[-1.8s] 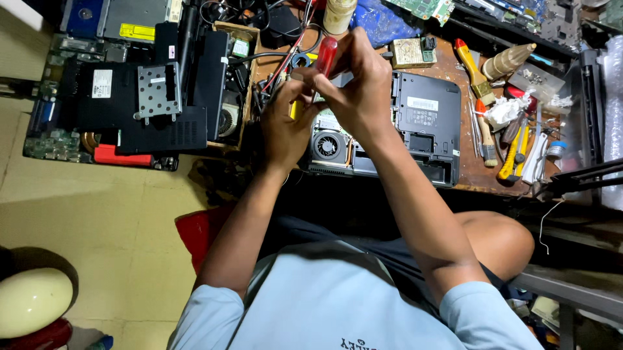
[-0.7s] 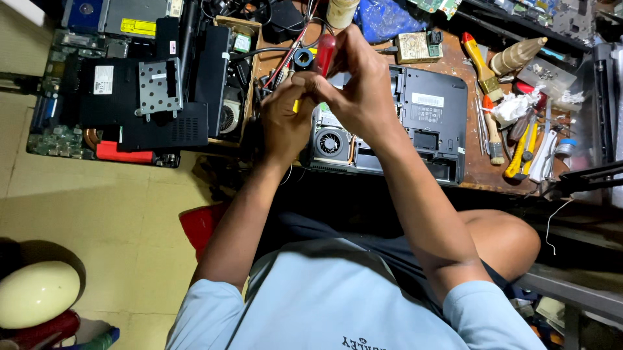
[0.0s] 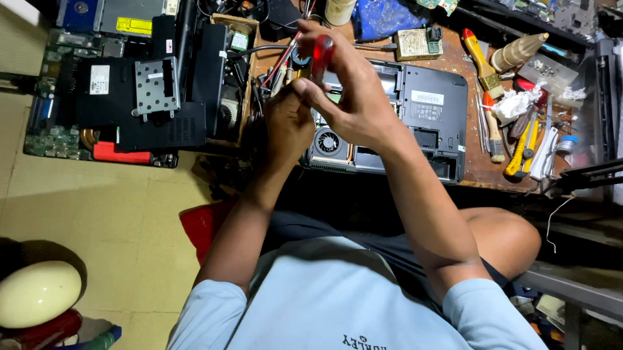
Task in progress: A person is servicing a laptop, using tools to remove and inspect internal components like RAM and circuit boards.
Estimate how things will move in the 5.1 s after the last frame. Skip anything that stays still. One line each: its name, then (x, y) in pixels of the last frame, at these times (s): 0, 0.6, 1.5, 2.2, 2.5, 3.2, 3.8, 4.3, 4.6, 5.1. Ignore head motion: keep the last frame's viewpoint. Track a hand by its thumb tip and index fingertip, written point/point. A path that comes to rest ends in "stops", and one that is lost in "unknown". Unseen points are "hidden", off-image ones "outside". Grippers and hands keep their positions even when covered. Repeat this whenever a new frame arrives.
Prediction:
red-handled screwdriver: (317, 70) (313, 68) (438, 107) (453, 132) (460, 138) (469, 139) (436, 117) (385, 122) (395, 115) (388, 116)
left hand: (303, 97)/(325, 88) (309, 89)/(320, 91) (357, 127)/(361, 109) (376, 131)/(376, 132) (366, 123)/(369, 126) (363, 123)/(368, 131) (344, 123)/(351, 107) (377, 137)/(370, 131) (357, 138)/(384, 130) (360, 133)/(365, 140)
right hand: (294, 82)/(300, 25) (295, 78)/(305, 37) (393, 110)/(387, 105) (415, 128)/(411, 125) (424, 131)/(421, 126) (430, 130)/(427, 128) (392, 127)/(390, 129) (376, 136)/(382, 133) (399, 119)/(404, 69) (380, 125)/(388, 72)

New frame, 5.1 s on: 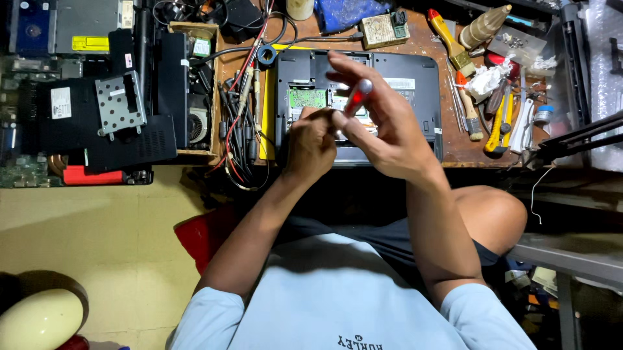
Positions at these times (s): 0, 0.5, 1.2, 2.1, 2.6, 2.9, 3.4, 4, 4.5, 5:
red-handled screwdriver: (351, 107) (355, 105) (433, 89) (437, 123) (486, 132) (488, 133) (438, 112) (390, 113) (403, 96) (404, 101)
left hand: (331, 127)/(337, 134) (341, 114)/(343, 127) (343, 135)/(356, 122) (361, 128)/(370, 128) (358, 117)/(368, 124) (360, 117)/(369, 127) (349, 123)/(358, 106) (384, 135)/(379, 120) (357, 132)/(387, 110) (363, 120)/(397, 116)
right hand: (337, 118)/(336, 63) (338, 120)/(339, 74) (394, 97)/(410, 86) (396, 119)/(402, 122) (450, 118)/(463, 126) (447, 119)/(464, 127) (408, 114)/(421, 117) (373, 120)/(382, 120) (396, 92)/(406, 78) (394, 100)/(391, 84)

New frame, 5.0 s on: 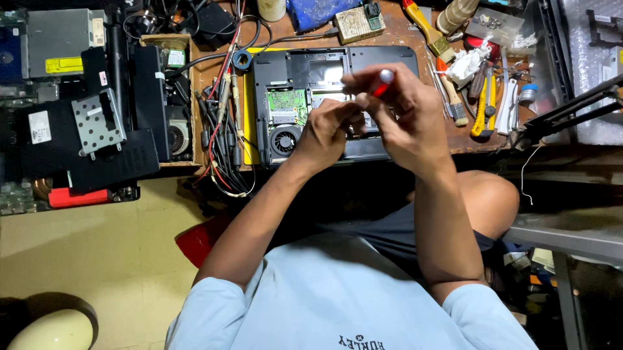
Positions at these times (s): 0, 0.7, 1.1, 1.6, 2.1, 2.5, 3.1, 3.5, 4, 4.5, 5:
red-handled screwdriver: (375, 94) (372, 99) (363, 94) (441, 83) (451, 105) (447, 110) (473, 120) (474, 122) (442, 79) (401, 73) (398, 70)
left hand: (340, 117)/(372, 110) (358, 118)/(369, 108) (351, 113)/(363, 120) (358, 129)/(362, 110) (365, 129)/(365, 117) (366, 125)/(369, 121) (355, 104)/(359, 105) (355, 104)/(359, 107) (333, 104)/(332, 89) (353, 109)/(361, 96) (372, 104)/(374, 92)
right hand: (361, 95)/(356, 79) (347, 102)/(381, 93) (363, 98)/(371, 90) (398, 95)/(403, 85) (399, 115)/(399, 113) (397, 113)/(396, 113) (424, 107)/(430, 111) (424, 108)/(429, 112) (397, 90)/(402, 94) (373, 92)/(379, 93) (373, 92)/(385, 100)

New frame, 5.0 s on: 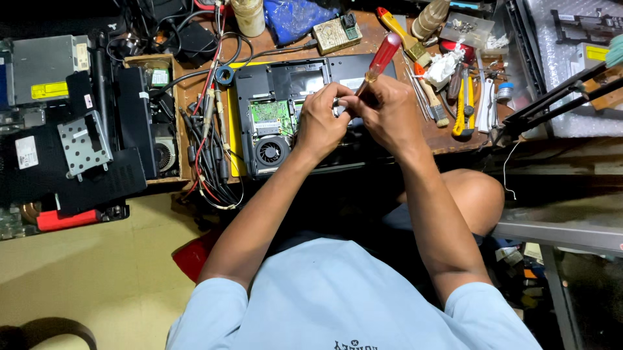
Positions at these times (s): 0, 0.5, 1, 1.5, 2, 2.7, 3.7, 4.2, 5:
red-handled screwdriver: (371, 76) (414, 46) (383, 35) (356, 49) (358, 35) (360, 37) (360, 33) (385, 22) (410, 64)
left hand: (351, 109)/(352, 97) (306, 57)/(316, 50) (321, 68)/(329, 62) (344, 78)/(344, 71) (357, 74)/(354, 58) (350, 66)/(350, 64) (348, 64)/(350, 57) (339, 78)/(349, 47) (346, 77)/(343, 68)
right hand: (349, 98)/(361, 105) (370, 65)/(377, 69) (347, 58)/(357, 61) (337, 68)/(353, 75) (340, 23)/(367, 12) (330, 23)/(368, 24) (334, 26)/(369, 27) (373, 21)/(384, 3) (373, 67)/(375, 65)

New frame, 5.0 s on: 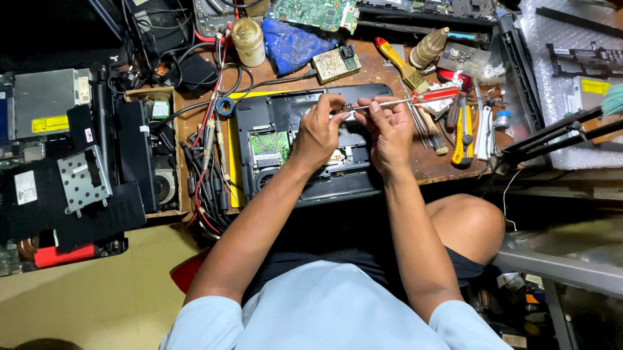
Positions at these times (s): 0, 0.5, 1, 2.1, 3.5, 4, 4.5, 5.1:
red-handled screwdriver: (411, 100) (414, 103) (423, 105) (444, 43) (421, 43) (426, 41) (424, 36) (423, 27)
left hand: (348, 113)/(345, 104) (336, 98)/(338, 105) (333, 96)/(336, 104) (374, 92)/(377, 82) stops
right hand: (374, 102)/(376, 99) (378, 102)/(380, 99) (385, 101)/(388, 99) (418, 55)/(411, 64) (395, 51)/(411, 59) (399, 51)/(399, 55) (400, 52)/(407, 41) (423, 18)/outside

